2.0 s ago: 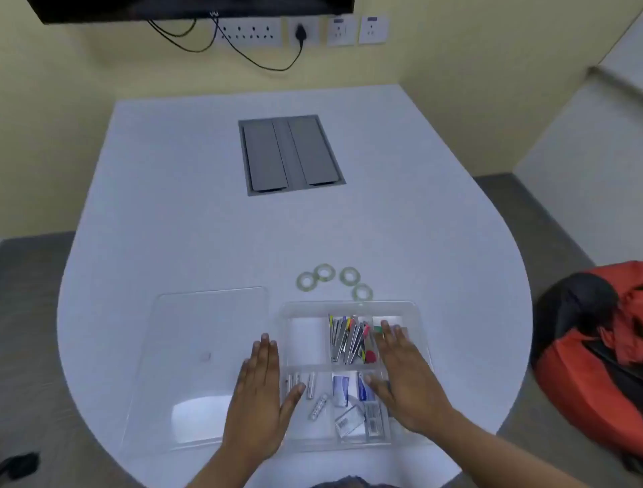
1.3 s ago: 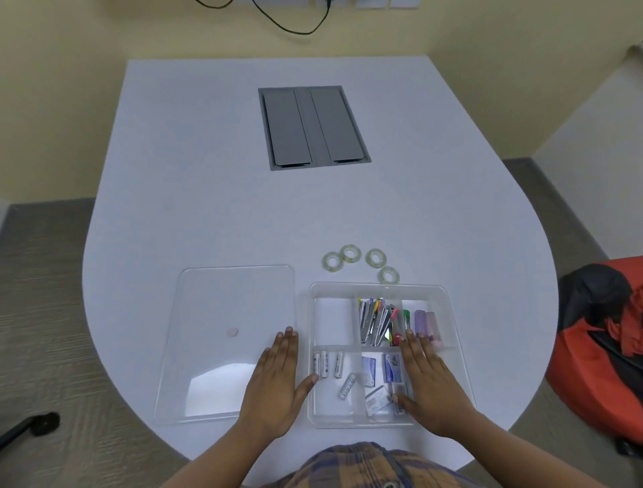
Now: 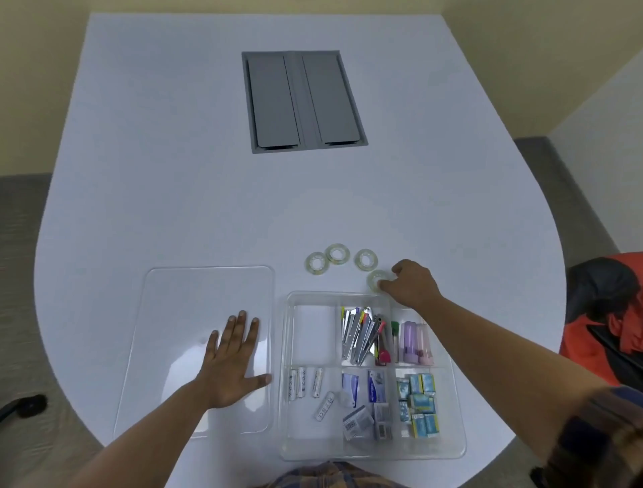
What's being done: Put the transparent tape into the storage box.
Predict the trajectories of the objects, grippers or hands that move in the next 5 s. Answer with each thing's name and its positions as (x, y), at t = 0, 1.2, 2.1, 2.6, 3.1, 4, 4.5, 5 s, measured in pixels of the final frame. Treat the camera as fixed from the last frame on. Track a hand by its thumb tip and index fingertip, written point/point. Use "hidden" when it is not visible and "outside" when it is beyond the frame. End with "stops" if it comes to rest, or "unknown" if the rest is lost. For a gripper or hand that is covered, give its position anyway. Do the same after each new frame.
transparent tape roll: (379, 281) (315, 338) (321, 349) stops
transparent tape roll: (316, 263) (316, 263) (316, 263) (321, 258) (318, 262) (319, 340) (309, 335) (309, 335)
left hand: (272, 373)/(249, 317) (272, 372)/(254, 318) (296, 287)/(289, 273) (331, 269)/(310, 252) (329, 273)/(317, 251) (317, 342)/(323, 316) (309, 306)/(297, 278) (302, 308)/(286, 280)
right hand: (378, 283)/(392, 274) (323, 348)/(314, 319) (342, 327)/(352, 287) (343, 325)/(353, 286) (343, 325)/(353, 286) (344, 325)/(354, 287) (359, 267)/(364, 252) (355, 263)/(364, 244)

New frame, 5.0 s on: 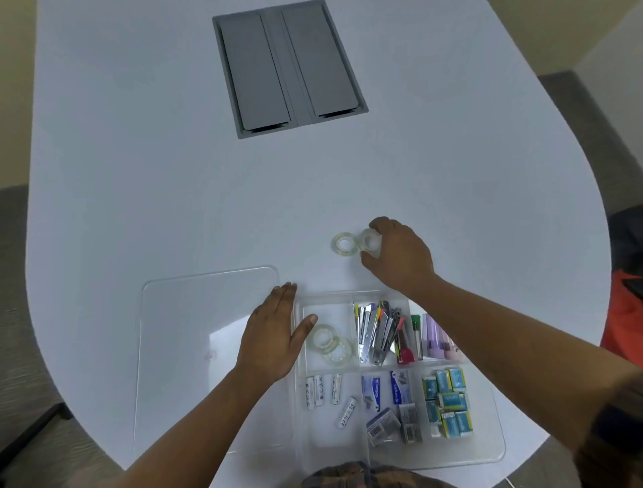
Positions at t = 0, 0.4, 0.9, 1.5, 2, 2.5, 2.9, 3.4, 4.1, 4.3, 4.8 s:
transparent tape roll: (370, 240) (333, 324) (329, 328) (329, 328) (329, 328) (329, 328) hidden hidden hidden hidden hidden
transparent tape roll: (346, 244) (346, 244) (346, 244) (341, 245) (348, 252) (333, 289) (324, 330) (316, 323) (321, 323) (331, 321) (331, 324)
left hand: (310, 315)/(291, 282) (308, 318)/(291, 297) (308, 319)/(293, 295) (278, 342)/(253, 306) (280, 341)/(255, 305) (279, 341)/(255, 304) (280, 343)/(253, 303) (272, 370)/(242, 332) stops
right hand: (365, 255)/(373, 231) (342, 347)/(337, 333) (341, 312)/(338, 302) (345, 269)/(342, 235) (360, 263)/(356, 253) (337, 313)/(339, 300) (328, 351)/(323, 339) (340, 341)/(333, 325) (345, 332)/(325, 320) (342, 333)/(338, 323) (353, 338)/(347, 338)

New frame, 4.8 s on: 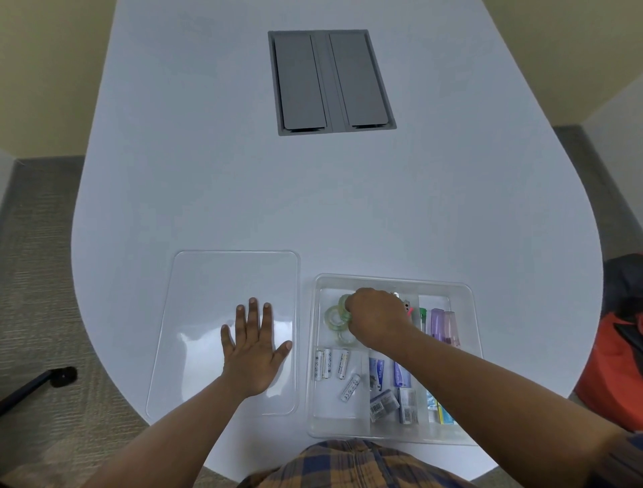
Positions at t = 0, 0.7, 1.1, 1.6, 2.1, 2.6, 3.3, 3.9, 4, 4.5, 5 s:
transparent tape roll: (346, 305) (336, 306) (330, 322) (339, 306) (341, 305) (335, 302) (350, 282) stops
right hand: (365, 319)/(359, 318) (352, 318)/(345, 310) (342, 331)/(343, 328) (349, 315)/(346, 308) (354, 324)/(349, 307) (347, 334)/(341, 307) (336, 326)/(345, 321) (364, 325)/(356, 320) (365, 325)/(357, 320) (348, 394)/(343, 335) (367, 340)/(348, 318)

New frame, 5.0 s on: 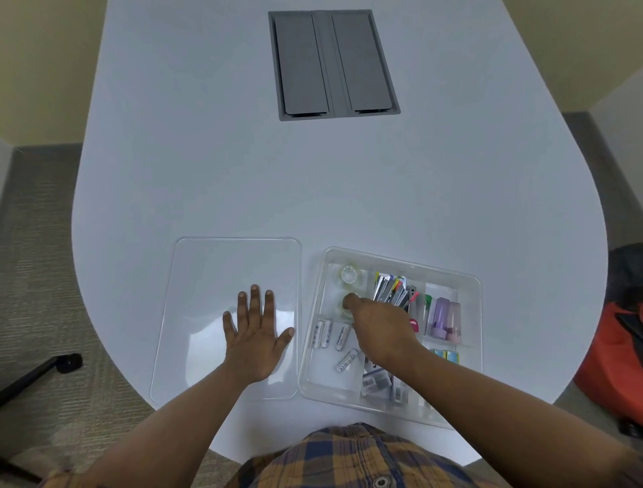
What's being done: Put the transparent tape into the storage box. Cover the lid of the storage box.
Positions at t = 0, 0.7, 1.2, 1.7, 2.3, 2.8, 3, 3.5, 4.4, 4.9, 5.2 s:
clear plastic lid: (231, 317) (231, 317) (231, 317) (237, 318) (206, 311) (375, 283) (419, 311) (439, 321) (408, 331) stops
left hand: (289, 327)/(263, 291) (288, 326)/(264, 291) (241, 322)/(217, 297) (204, 337)/(157, 325) (200, 286)/(197, 277) (340, 347)/(353, 341) (396, 370)/(394, 368) (331, 319)/(313, 296) (314, 340)/(304, 322) (338, 339)/(339, 254) (330, 333)/(341, 253)
right hand: (369, 326)/(350, 305) (351, 322)/(349, 299) (354, 374)/(360, 329) (360, 370)/(360, 326) (354, 353)/(356, 309) (481, 269)/(441, 277) (525, 291)/(491, 288) (513, 369)/(504, 353) (485, 374)/(484, 359) (462, 352)/(485, 280) (465, 354)/(481, 271)

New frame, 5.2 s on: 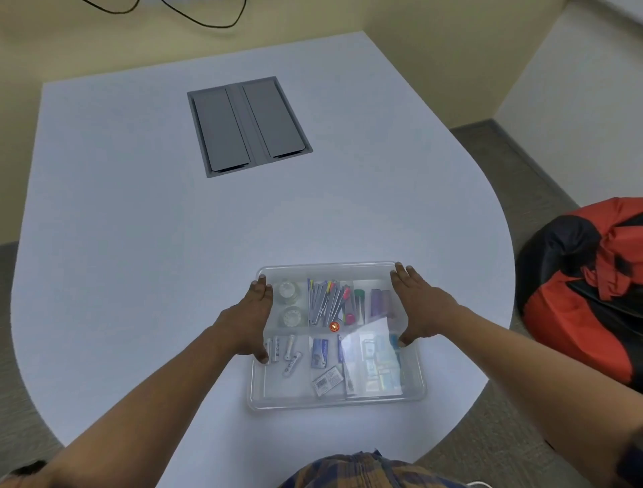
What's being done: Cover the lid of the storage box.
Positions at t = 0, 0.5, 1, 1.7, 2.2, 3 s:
left hand: (270, 355)/(268, 279) (269, 348)/(268, 272) (266, 380)/(257, 287) (269, 382)/(261, 283) (256, 346)/(259, 263) (255, 345)/(262, 263)
right hand: (396, 343)/(394, 267) (392, 337)/(391, 260) (408, 393)/(397, 299) (402, 379)/(393, 292) (397, 344)/(391, 264) (391, 342)/(384, 263)

